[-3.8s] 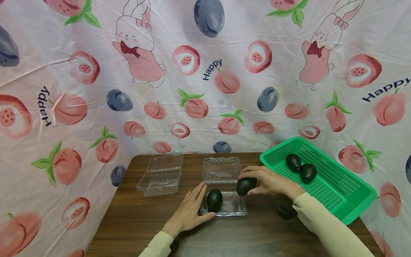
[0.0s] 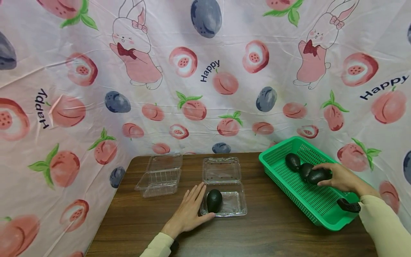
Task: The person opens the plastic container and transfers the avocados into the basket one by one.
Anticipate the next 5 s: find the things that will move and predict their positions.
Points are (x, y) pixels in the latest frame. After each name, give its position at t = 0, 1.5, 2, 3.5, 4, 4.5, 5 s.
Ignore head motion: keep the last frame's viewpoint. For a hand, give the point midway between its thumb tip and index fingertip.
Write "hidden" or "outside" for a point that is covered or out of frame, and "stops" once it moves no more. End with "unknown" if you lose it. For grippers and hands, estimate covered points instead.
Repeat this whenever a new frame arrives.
dark green avocado: (318, 176) (318, 184) stops
right hand: (306, 177) (308, 184) (307, 184) (299, 164) (292, 159) (284, 159) (274, 161)

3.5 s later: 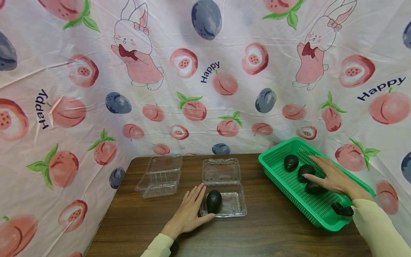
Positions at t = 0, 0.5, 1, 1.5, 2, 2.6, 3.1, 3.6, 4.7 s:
right hand: (298, 165) (291, 160) (284, 160) (273, 162) (263, 165) (248, 171) (234, 181) (222, 190) (209, 200)

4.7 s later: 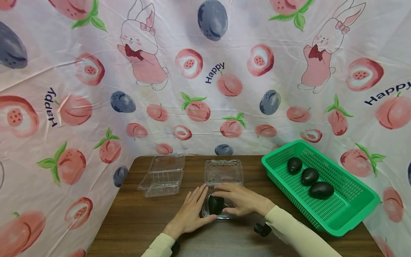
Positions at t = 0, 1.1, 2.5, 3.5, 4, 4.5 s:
dark green avocado: (216, 203) (216, 205) (220, 205) (225, 199) (229, 195) (235, 191)
right hand: (210, 201) (206, 204) (208, 204) (214, 199) (218, 196) (224, 192)

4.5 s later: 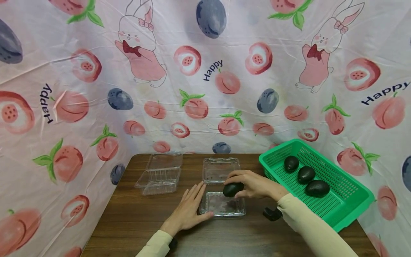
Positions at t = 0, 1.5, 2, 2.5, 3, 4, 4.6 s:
dark green avocado: (233, 189) (266, 173) (276, 168) (281, 165) (287, 164) (287, 167) (288, 170)
right hand: (222, 191) (255, 174) (263, 168) (268, 164) (274, 164) (275, 167) (275, 170)

